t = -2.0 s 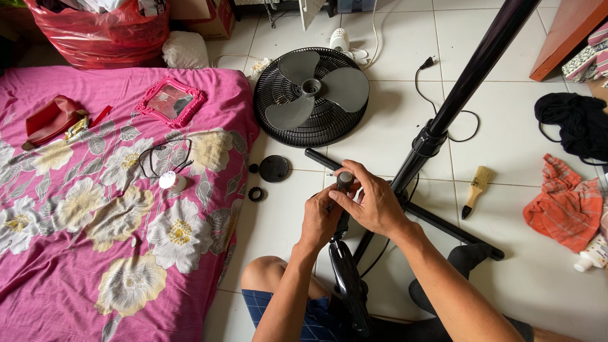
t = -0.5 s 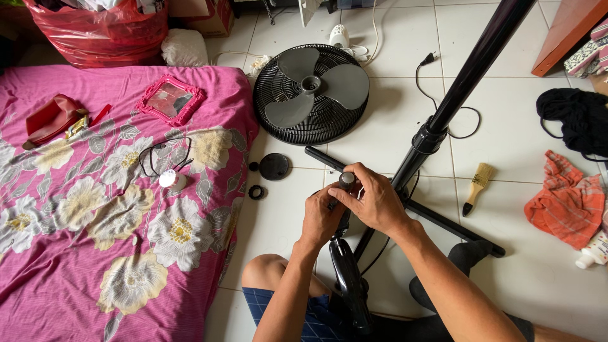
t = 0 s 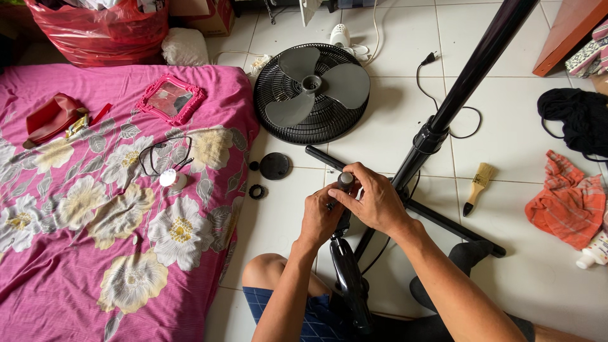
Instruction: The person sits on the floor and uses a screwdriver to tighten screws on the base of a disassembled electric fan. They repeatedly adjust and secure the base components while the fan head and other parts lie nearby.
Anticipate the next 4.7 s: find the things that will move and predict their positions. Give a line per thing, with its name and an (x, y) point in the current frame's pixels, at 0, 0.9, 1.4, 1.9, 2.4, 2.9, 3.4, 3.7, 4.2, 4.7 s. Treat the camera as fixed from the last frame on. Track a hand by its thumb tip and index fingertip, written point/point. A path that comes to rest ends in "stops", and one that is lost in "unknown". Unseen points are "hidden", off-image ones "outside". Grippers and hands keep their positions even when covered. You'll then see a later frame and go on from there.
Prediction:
grey-capped screwdriver: (346, 182) (344, 184) (348, 184) (344, 190) (344, 183) (344, 182) (343, 182) (345, 182) (344, 182) (356, 165)
left hand: (346, 198)/(347, 186) (340, 201)/(341, 188) (335, 203)/(328, 182) (339, 215)/(330, 190) (343, 201)/(341, 203) (352, 197)/(348, 183) (350, 195)/(344, 178) (347, 196)/(349, 178) (346, 203)/(339, 177) (319, 207)/(312, 189)
right hand: (332, 193)/(342, 172) (332, 197)/(339, 169) (332, 193)/(345, 170) (331, 196)/(340, 181) (338, 191)/(341, 166) (330, 191)/(345, 177) (330, 191)/(342, 174) (336, 192)/(340, 170) (336, 191)/(341, 171) (347, 159)/(352, 145)

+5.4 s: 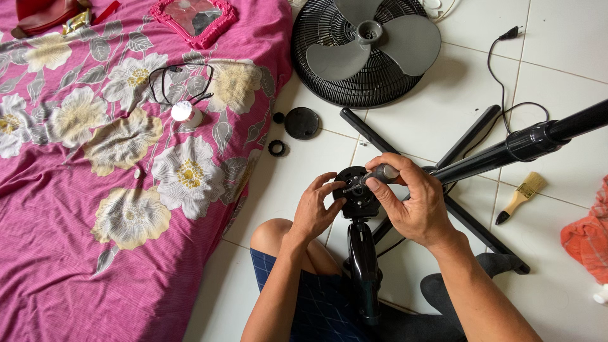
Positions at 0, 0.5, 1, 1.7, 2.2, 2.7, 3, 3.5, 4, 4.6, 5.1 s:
grey-capped screwdriver: (376, 176) (374, 176) (373, 178) (377, 183) (378, 187) (371, 184) stops
black fan motor housing with neck: (359, 225) (361, 225) (361, 226) (367, 230) (380, 250) (369, 244) (369, 247) (369, 246) stops
left hand: (344, 201)/(345, 184) (345, 202)/(347, 185) (345, 202)/(348, 187) (351, 205)/(349, 184) (367, 201)/(365, 173) (363, 193)/(367, 166) (371, 193)/(364, 166) (368, 193)/(365, 165) (370, 194)/(371, 169) (371, 195)/(370, 168) (366, 193)/(366, 170)
right hand: (368, 180)/(373, 161) (366, 180)/(368, 162) (364, 183)/(368, 164) (359, 191)/(371, 168) (368, 194)/(375, 166) (363, 195)/(370, 159) (355, 195)/(365, 169) (360, 195)/(362, 163) (358, 196)/(363, 164) (360, 195)/(365, 164) (354, 198)/(365, 165)

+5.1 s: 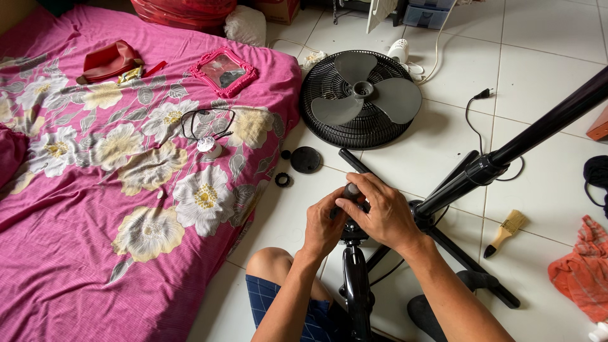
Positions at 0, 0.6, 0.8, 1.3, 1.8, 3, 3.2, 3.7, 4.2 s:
black fan motor housing with neck: (352, 248) (354, 247) (357, 249) (369, 252) (357, 251) (348, 244) (349, 247) (351, 252) (349, 253)
left hand: (351, 206)/(351, 186) (350, 206)/(352, 186) (349, 206)/(353, 186) (353, 212)/(352, 197) (353, 212)/(351, 190) (352, 210)/(350, 184) (354, 209)/(346, 185) (353, 211)/(349, 190) (354, 237)/(309, 215)

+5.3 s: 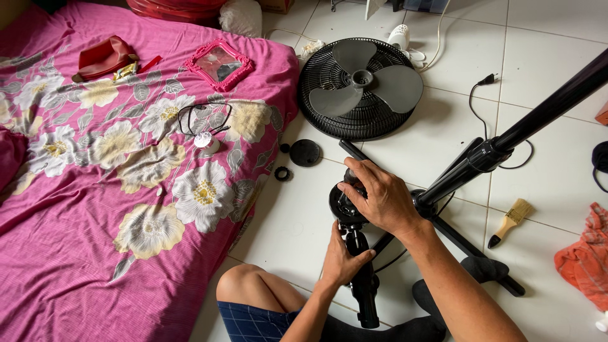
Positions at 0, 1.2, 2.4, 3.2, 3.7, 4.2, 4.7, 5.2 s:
left hand: (374, 252)/(335, 218) (350, 190)/(343, 169) (349, 192)/(347, 169) (345, 191)/(343, 164) (347, 191)/(344, 162) (348, 191)/(346, 166) stops

